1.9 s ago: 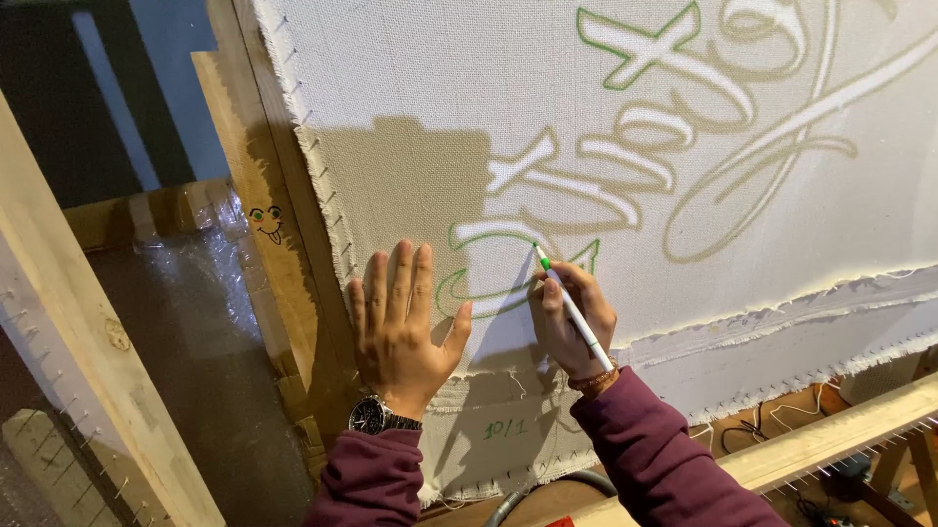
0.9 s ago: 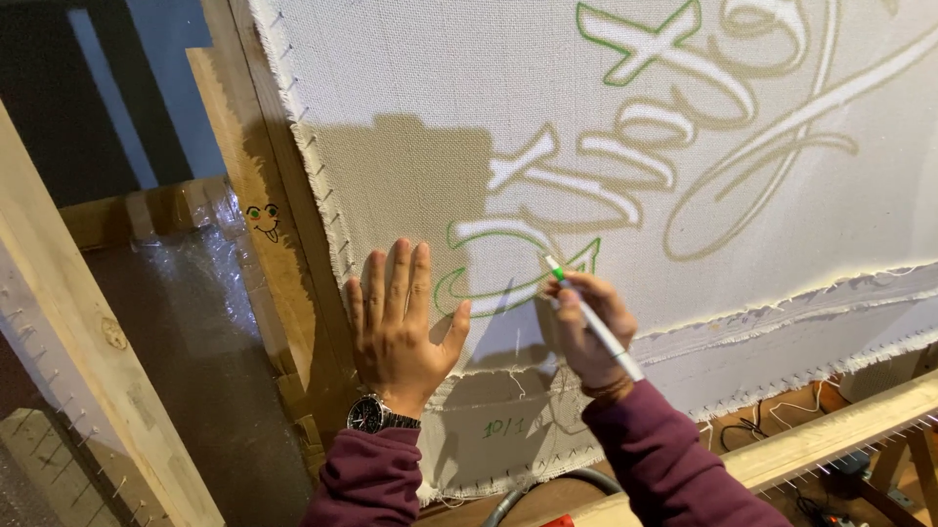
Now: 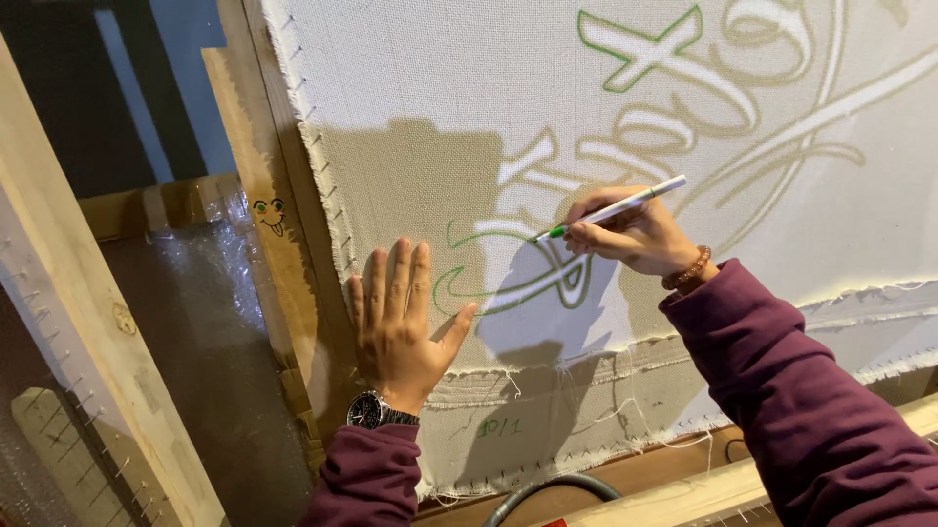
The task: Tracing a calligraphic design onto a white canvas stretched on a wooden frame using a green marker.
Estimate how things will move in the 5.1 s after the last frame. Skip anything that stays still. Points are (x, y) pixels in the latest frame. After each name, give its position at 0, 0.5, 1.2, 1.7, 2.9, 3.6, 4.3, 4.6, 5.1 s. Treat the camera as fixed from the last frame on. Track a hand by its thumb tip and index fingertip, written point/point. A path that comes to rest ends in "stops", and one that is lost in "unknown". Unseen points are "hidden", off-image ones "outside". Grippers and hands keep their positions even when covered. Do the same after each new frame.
white marker with green tip: (610, 209) (602, 211) (604, 213) (607, 215) (611, 222) (614, 223) (612, 217) (608, 214) (645, 229)
right hand: (567, 229)/(562, 227) (562, 230)/(558, 228) (559, 226)/(556, 226) (562, 232)/(556, 227) (567, 250)/(559, 243) (570, 251)/(563, 245) (568, 238)/(559, 231) (562, 231)/(555, 224) (608, 222)/(604, 209)

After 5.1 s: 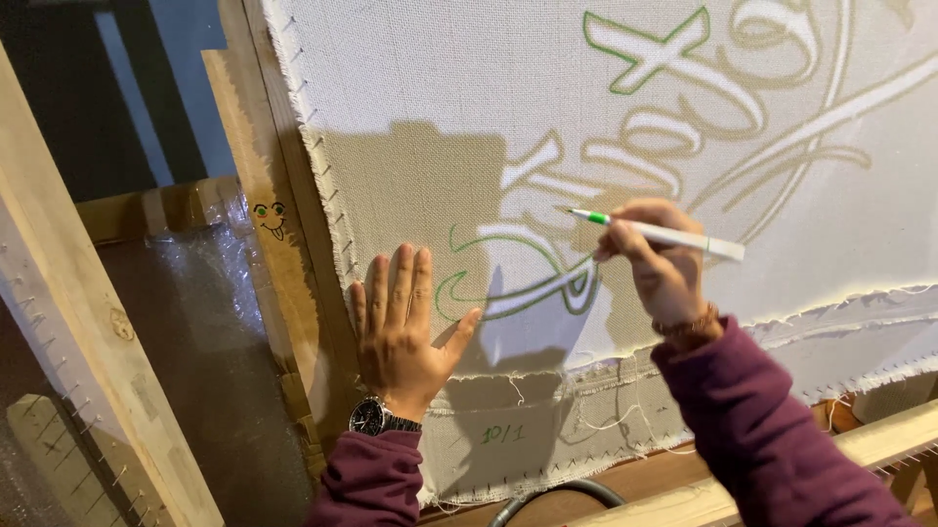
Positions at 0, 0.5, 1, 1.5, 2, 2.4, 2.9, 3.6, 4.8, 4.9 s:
white marker with green tip: (652, 231) (597, 338) (512, 325) (496, 317) (501, 292) (496, 288) (507, 284) (524, 283) (557, 300) (555, 297)
left hand: (476, 311)/(425, 251) (465, 307)/(423, 253) (460, 300)/(423, 251) stops
right hand: (615, 224)/(611, 211) (568, 310)/(574, 299) (485, 300)/(493, 281) (472, 287)/(476, 272) (479, 261)/(480, 251) (474, 259)/(472, 246) (484, 252)/(483, 240) (501, 250)/(500, 240) (541, 266)/(543, 253) (542, 263)/(542, 250)

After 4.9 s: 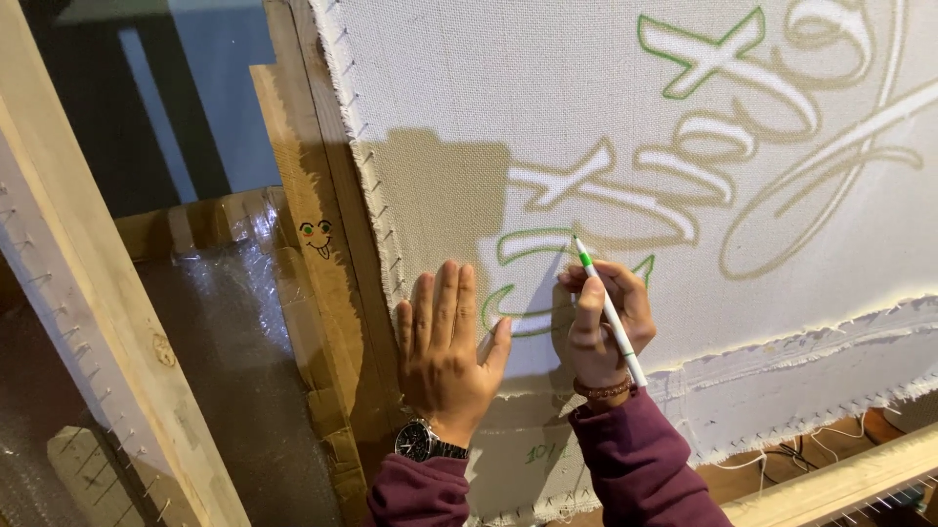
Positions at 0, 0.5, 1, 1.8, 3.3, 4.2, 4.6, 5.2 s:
white marker with green tip: (610, 312) (603, 304) (589, 301) (555, 300) (583, 296) (608, 302) (611, 304) (590, 298)
right hand: (595, 276)/(594, 263) (587, 269)/(587, 256) (573, 270)/(569, 254) (534, 271)/(532, 256) (567, 266)/(558, 253) (592, 270)/(586, 257) (596, 273)/(589, 258) (574, 267)/(565, 252)

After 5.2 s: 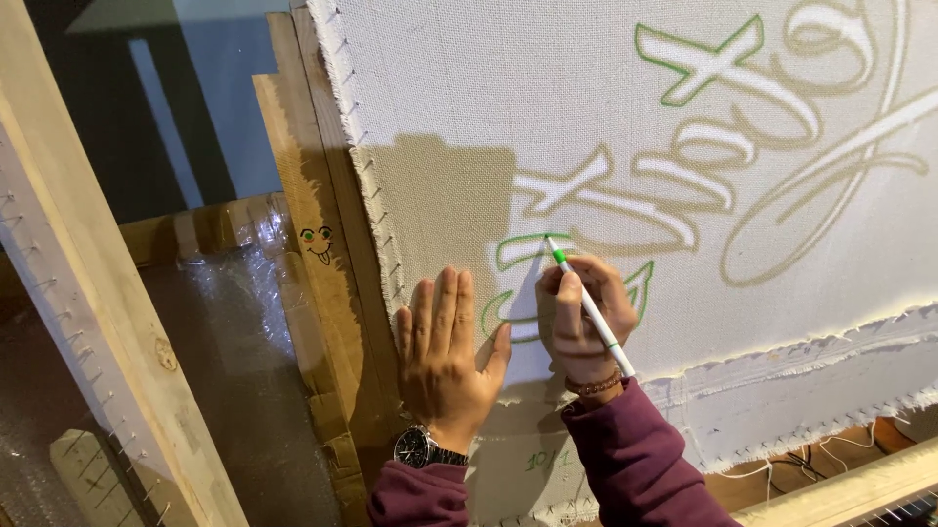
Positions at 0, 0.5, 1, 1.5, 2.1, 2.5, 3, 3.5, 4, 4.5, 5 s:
white marker with green tip: (591, 305) (575, 304) (561, 302) (560, 309) (565, 321) (568, 322) (585, 317) (598, 314) (609, 316) (620, 318) (629, 322)
right hand: (574, 274)/(566, 259) (557, 272)/(551, 258) (533, 272)/(535, 261) (532, 281)/(524, 270) (541, 294)/(527, 287) (545, 294)/(531, 290) (558, 286)/(553, 281) (576, 285)/(566, 276) (586, 286)/(580, 275) (596, 285)/(588, 279) (602, 288)/(596, 282)

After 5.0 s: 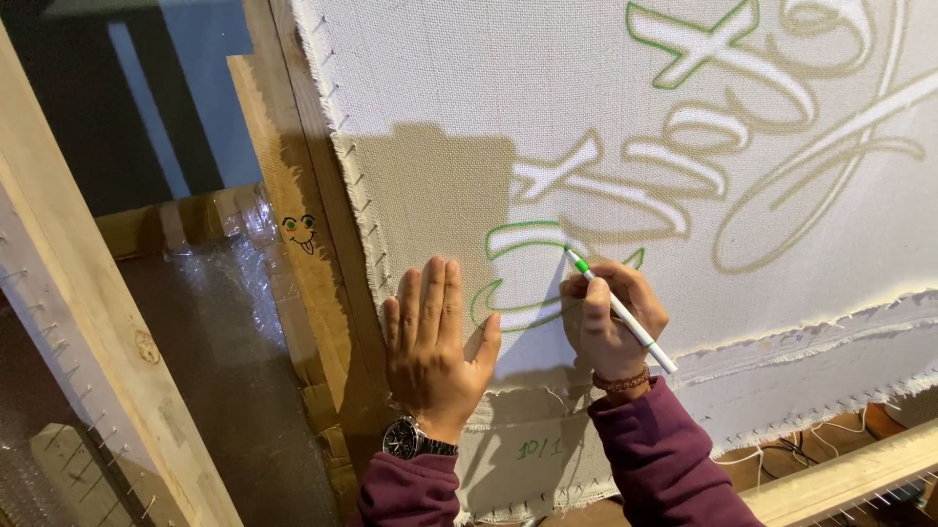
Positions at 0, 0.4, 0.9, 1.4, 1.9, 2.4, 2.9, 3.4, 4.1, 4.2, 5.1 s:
white marker with green tip: (620, 309) (661, 338) (704, 377) (727, 376) (723, 280) (698, 280) (701, 296) (692, 230) (698, 250) (697, 250) (685, 241)
left hand: (496, 312)/(455, 263) (496, 313)/(455, 263) (507, 321)/(452, 267) (516, 331)/(473, 275) (533, 372)/(506, 326) (528, 367)/(495, 316) (564, 378)/(527, 323) stops
right hand: (593, 275)/(587, 268) (630, 301)/(623, 293) (679, 344)/(668, 333) (694, 362)/(689, 349) (681, 277)/(674, 267) (661, 282)/(655, 281) (663, 298)/(654, 290) (653, 240)/(642, 235) (653, 265)/(642, 256) (652, 265)/(641, 256) (643, 260)/(632, 246)

